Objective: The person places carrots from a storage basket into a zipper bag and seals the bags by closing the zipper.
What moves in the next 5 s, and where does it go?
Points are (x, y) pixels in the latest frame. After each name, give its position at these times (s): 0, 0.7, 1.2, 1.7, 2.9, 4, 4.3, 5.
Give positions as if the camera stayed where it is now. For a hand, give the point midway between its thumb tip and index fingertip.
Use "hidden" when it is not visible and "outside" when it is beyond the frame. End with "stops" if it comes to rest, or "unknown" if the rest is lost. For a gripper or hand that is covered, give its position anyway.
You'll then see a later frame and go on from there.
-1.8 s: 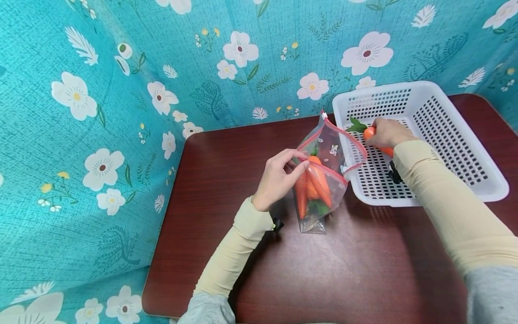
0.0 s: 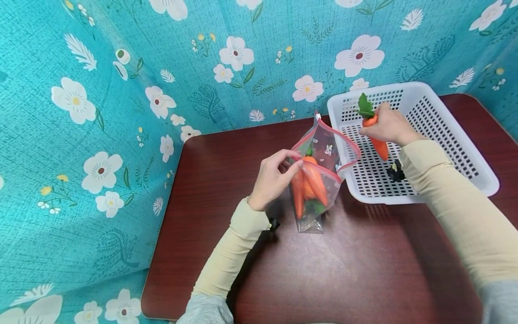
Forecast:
toy carrot with green leaves: (376, 135) (372, 130) (371, 125) (372, 118) (371, 112) (364, 108) (358, 110) (343, 119)
right hand: (375, 123) (376, 114) (378, 107) (382, 99) (382, 92) (373, 87) (366, 90) (354, 95)

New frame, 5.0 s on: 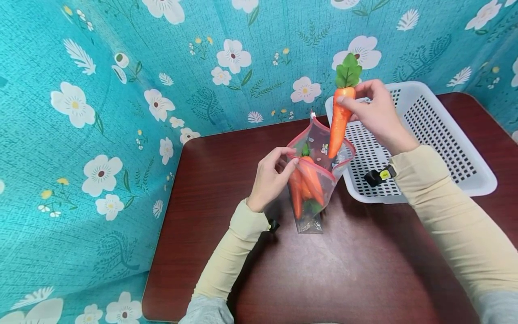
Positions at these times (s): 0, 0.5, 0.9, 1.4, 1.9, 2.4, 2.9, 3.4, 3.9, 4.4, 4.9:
toy carrot with green leaves: (340, 120) (333, 127) (330, 132) (326, 139) (323, 146) (320, 151) (320, 160) (316, 167) (310, 169) (308, 169) hidden
left hand: (301, 157) (301, 157) (302, 156) (302, 155) (302, 154) (300, 154) (300, 153) (299, 153) (294, 150) (293, 147) (294, 153)
right hand: (350, 95) (341, 103) (337, 109) (332, 117) (328, 126) (327, 131) (327, 132) (340, 132) (341, 140) (335, 142) (317, 147)

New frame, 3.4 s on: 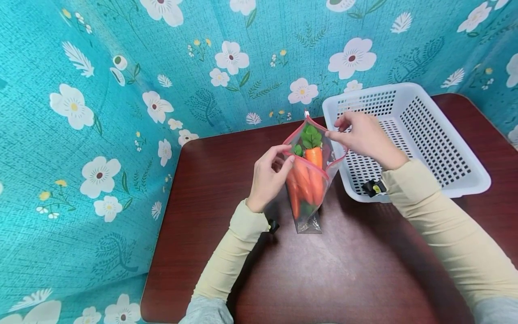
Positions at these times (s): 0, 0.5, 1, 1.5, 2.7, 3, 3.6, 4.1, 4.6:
clear cartoon-print zipper bag with red zip: (309, 176) (307, 173) (306, 174) (302, 179) (280, 176) (276, 180) (270, 175) (268, 173) (269, 171)
left hand: (297, 153) (292, 150) (291, 148) (292, 153) (251, 164) (245, 165) (230, 150) (227, 144) (257, 138)
right hand: (337, 132) (338, 140) (332, 142) (315, 147) (320, 127) (313, 132) (312, 137) (311, 134) (311, 131)

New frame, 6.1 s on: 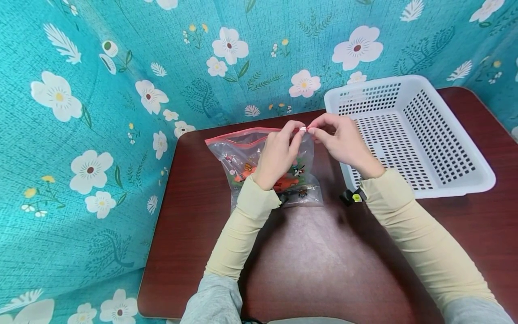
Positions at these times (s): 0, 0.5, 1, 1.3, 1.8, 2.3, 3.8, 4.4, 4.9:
left hand: (310, 130) (312, 131) (311, 130) (311, 130) (309, 130) (304, 128) (291, 129) (283, 130) (277, 131)

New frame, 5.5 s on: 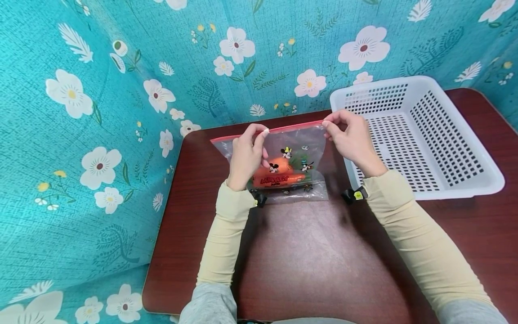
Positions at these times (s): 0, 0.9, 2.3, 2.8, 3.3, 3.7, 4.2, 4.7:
left hand: (274, 131) (257, 133) (233, 137) (224, 139) (230, 143) (242, 156) (246, 173) (240, 170)
right hand: (329, 122) (329, 122) (330, 122) (329, 122) (328, 121) (325, 122) (315, 151) (322, 151)

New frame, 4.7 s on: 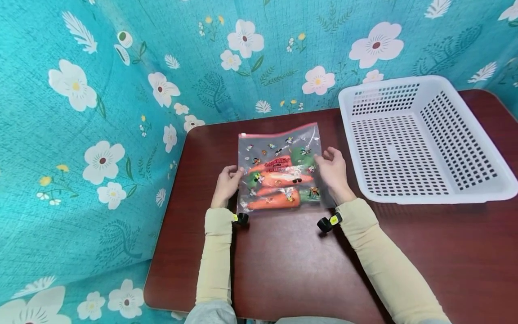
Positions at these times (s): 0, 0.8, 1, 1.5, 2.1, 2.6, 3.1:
left hand: (245, 167) (251, 170) (251, 171) (246, 170) (234, 150) (237, 100) unknown
right hand: (328, 150) (328, 161) (328, 161) (326, 159) (352, 141) (414, 67) unknown

